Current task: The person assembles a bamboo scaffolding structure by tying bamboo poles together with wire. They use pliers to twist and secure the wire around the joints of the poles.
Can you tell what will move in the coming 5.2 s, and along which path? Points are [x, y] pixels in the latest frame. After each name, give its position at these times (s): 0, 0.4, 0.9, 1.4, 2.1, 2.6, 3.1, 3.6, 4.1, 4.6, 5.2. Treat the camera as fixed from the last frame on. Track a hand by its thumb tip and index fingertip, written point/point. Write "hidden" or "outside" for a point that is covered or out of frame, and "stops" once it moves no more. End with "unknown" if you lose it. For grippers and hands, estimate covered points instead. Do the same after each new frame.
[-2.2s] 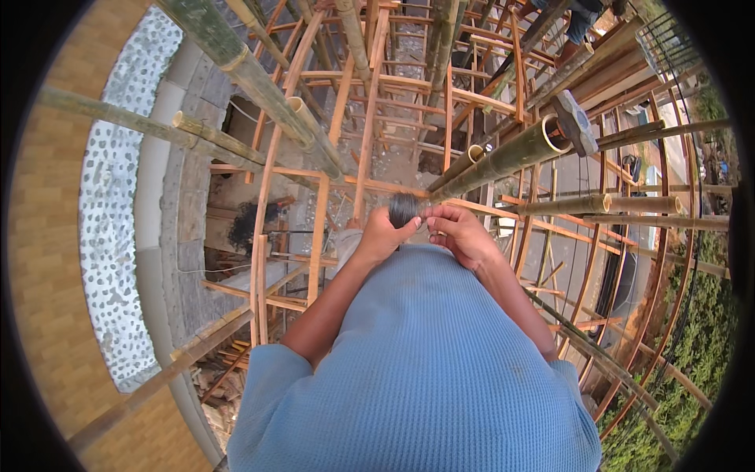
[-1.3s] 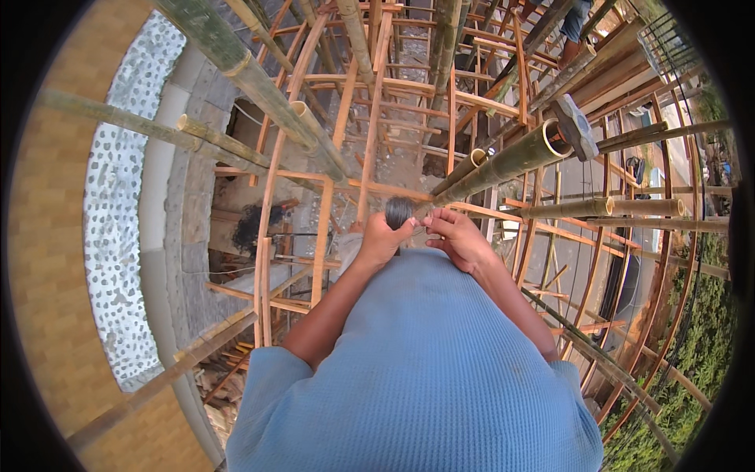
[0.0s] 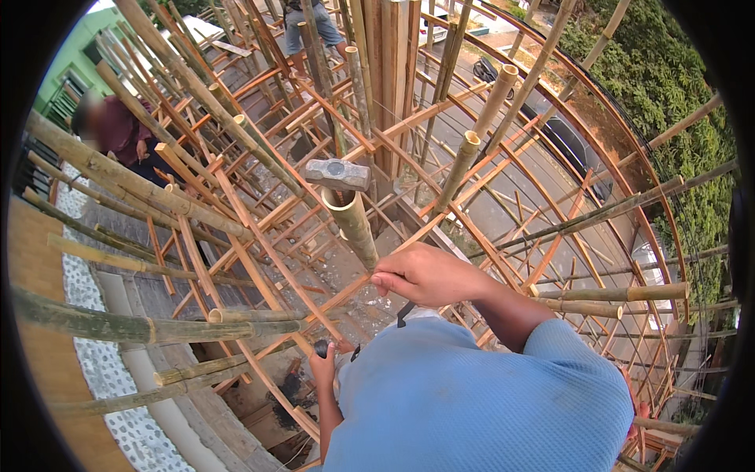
bundle of dark tie wire: [322, 349] [326, 351] [297, 356] [269, 313] [279, 329] [312, 323] [507, 205] [539, 123] [529, 89] [542, 96] [539, 94]
loose thin wire strands: hidden hidden hidden [222, 347] [267, 390] [249, 348] hidden hidden hidden hidden hidden
left hand: [327, 346]/[327, 353] [319, 347]/[319, 356] [274, 344]/[283, 343] [199, 312]/[217, 318] [207, 309]/[230, 330] [236, 294]/[261, 310] [272, 319]/[274, 339] [277, 358]/[279, 375] [298, 352]/[308, 364] [298, 333]/[305, 344] [303, 341]/[313, 353]
right hand: [376, 283]/[386, 291] [342, 291]/[350, 292] [267, 357]/[263, 351] [318, 339]/[338, 292] [331, 407]/[312, 340] [304, 353]/[305, 329] [517, 191]/[511, 191] [543, 94]/[549, 96] [512, 63]/[521, 63] [501, 81]/[503, 71] [496, 71]/[504, 70]

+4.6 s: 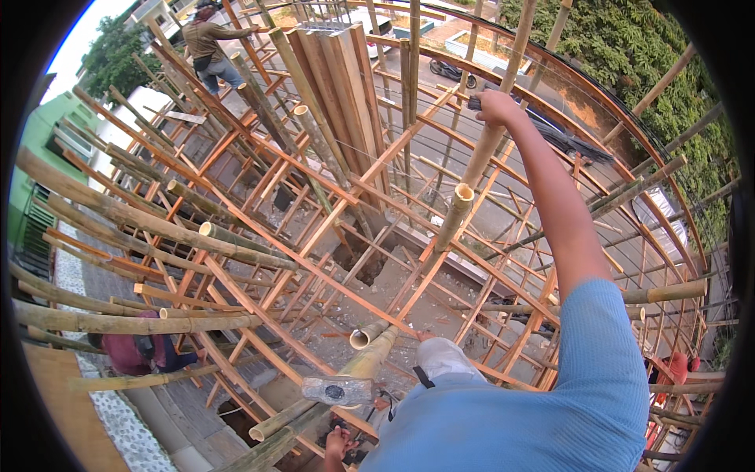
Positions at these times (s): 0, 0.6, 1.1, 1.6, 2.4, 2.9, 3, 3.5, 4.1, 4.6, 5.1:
bundle of dark tie wire: [531, 120] [526, 121] [489, 122] [492, 142] [488, 151] stops
left hand: [337, 426]/[347, 434] [344, 432]/[356, 439] [342, 432]/[355, 438] [339, 445]/[353, 450] [334, 437]/[347, 444] [338, 440]/[347, 446] [338, 441]/[346, 446] [327, 430]/[337, 437] [309, 440]/[316, 446] [307, 448]/[310, 448] [318, 447]/[328, 453]
right hand: [481, 118]/[480, 101] [473, 106]/[480, 99] [469, 113]/[477, 108] [472, 118]/[482, 110] [479, 100]/[487, 101] [492, 93]/[486, 108] [491, 95]/[487, 108] [511, 106]/[503, 105] [493, 206]/[491, 205] [478, 211]/[479, 217] [481, 235]/[474, 237]

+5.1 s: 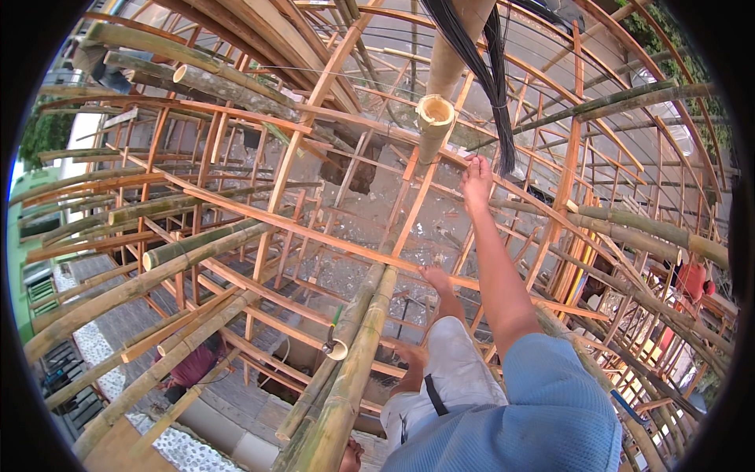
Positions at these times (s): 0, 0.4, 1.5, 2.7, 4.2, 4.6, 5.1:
thin wire tie: [470, 157] [435, 115] [380, 82] [430, 133] [462, 111] [513, 235] [415, 169]
left hand: [338, 435]/[348, 440] [343, 425]/[355, 431] [352, 422]/[365, 427] [390, 440]/[402, 444] [370, 413]/[385, 414] [363, 411]/[377, 413] [356, 435]/[369, 439]
right hand: [473, 158]/[464, 162] [449, 110]/[438, 114] [396, 80]/[383, 81] [418, 101]/[412, 108] [483, 84]/[483, 103] [531, 221]/[540, 250] [422, 162]/[415, 164]

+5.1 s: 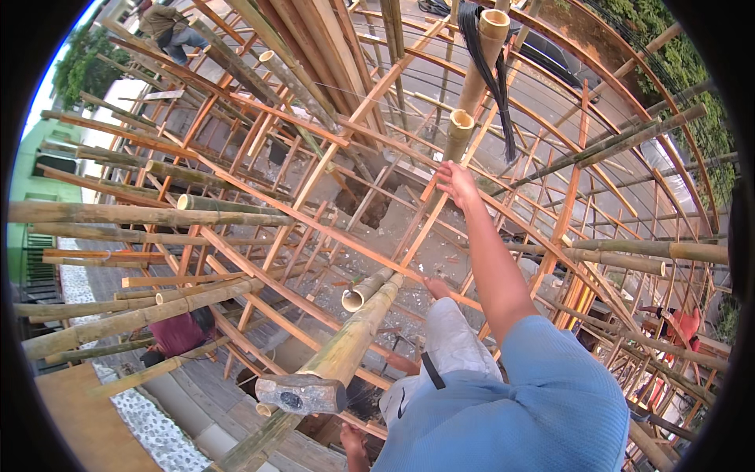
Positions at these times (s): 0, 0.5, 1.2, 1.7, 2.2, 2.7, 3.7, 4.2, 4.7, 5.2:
green-handled pliers: [352, 293] [352, 293] [352, 293] [352, 293] [352, 293] [324, 286] [441, 392] [461, 274] [427, 174] [422, 167]
thin wire tie: [441, 169] [424, 127] [446, 133] [431, 116] hidden hidden hidden hidden hidden hidden
left hand: [341, 421]/[355, 428] [378, 433]/[379, 438] [378, 430]/[391, 435] [370, 423]/[384, 428] [367, 419]/[374, 422] [315, 390]/[327, 398] [235, 319]/[247, 329] [288, 343]/[293, 329] [295, 381]/[316, 365] [299, 384]/[321, 366]
right hand: [448, 163]/[441, 166] [443, 126]/[432, 127] [442, 134]/[446, 136] [439, 119]/[430, 116] [390, 252]/[379, 239] [329, 293]/[330, 284] [437, 379]/[434, 375] [454, 278]/[444, 256] [426, 157]/[425, 158] [429, 148]/[428, 155]

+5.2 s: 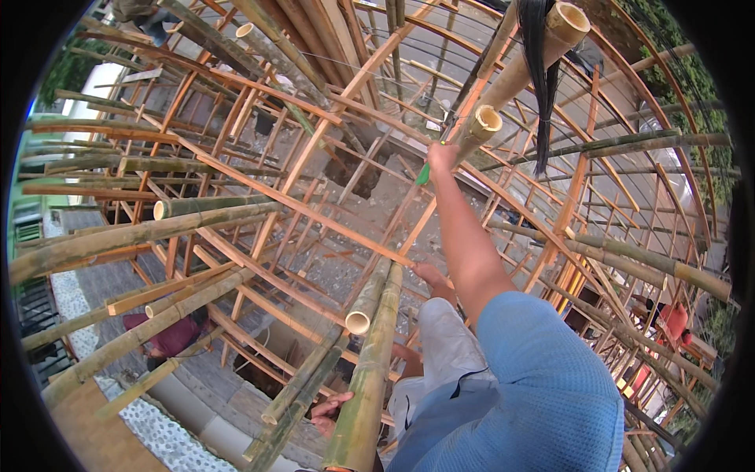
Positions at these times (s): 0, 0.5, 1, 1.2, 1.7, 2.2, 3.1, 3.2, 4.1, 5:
green-handled pliers: [429, 159] [428, 143] [446, 189] [428, 156] [434, 150] [434, 139] [411, 135] [412, 139] [429, 139] [450, 161]
left hand: [311, 424]/[330, 403] [309, 425]/[329, 405] [295, 419]/[315, 397] [289, 391]/[309, 367] [271, 374]/[296, 354] [275, 432]/[296, 414] [294, 449]/[314, 434] [296, 451]/[315, 435] [288, 419]/[304, 401] [283, 452]/[298, 430]
right hand: [437, 137]/[436, 144] [439, 118]/[436, 131] [439, 152]/[434, 164] [431, 135]/[423, 148] [425, 159]/[434, 163] [430, 122]/[426, 137] [418, 117]/[412, 126] [418, 115]/[411, 123] [439, 115]/[427, 125] [450, 136]/[448, 150]

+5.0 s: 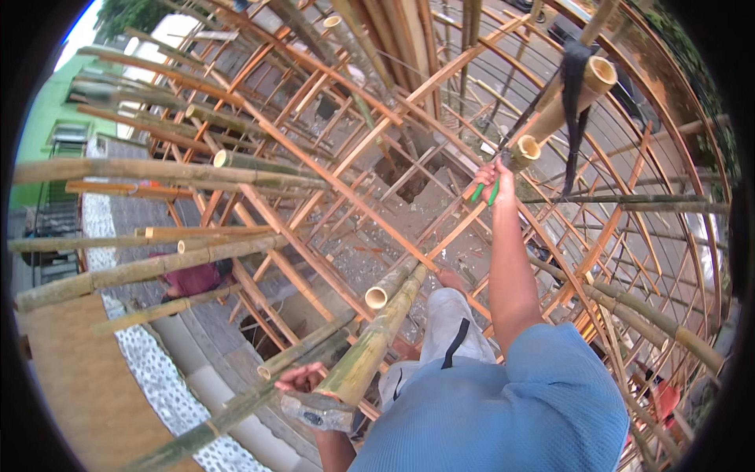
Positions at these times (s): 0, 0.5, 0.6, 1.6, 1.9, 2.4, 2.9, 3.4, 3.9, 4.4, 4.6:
green-handled pliers: [493, 177] [515, 178] [511, 179] [345, 171] [463, 273] [502, 341] [499, 317] [402, 247] [405, 265] hidden hidden
loose thin wire strands: [289, 368] [265, 372] [278, 378] [300, 357] [284, 351] [269, 374] [281, 386] [301, 417] [335, 419] [359, 401] [345, 413]
left hand: [273, 387]/[294, 370] [276, 387]/[313, 371] [286, 392]/[320, 376] [331, 362]/[336, 362] [288, 364]/[314, 364] [264, 377]/[283, 380] [271, 384]/[289, 386] [296, 419]/[313, 422] [333, 420]/[347, 427] [355, 402]/[356, 399] [344, 416]/[346, 410]
right hand: [498, 156]/[494, 167] [516, 155]/[511, 166] [512, 156]/[508, 167] [314, 159]/[335, 179] [451, 268]/[450, 269] [503, 337]/[501, 329] [500, 316]/[500, 306] [412, 257]/[405, 244] [409, 265]/[403, 255] [338, 413]/[333, 399] [340, 417]/[347, 412]

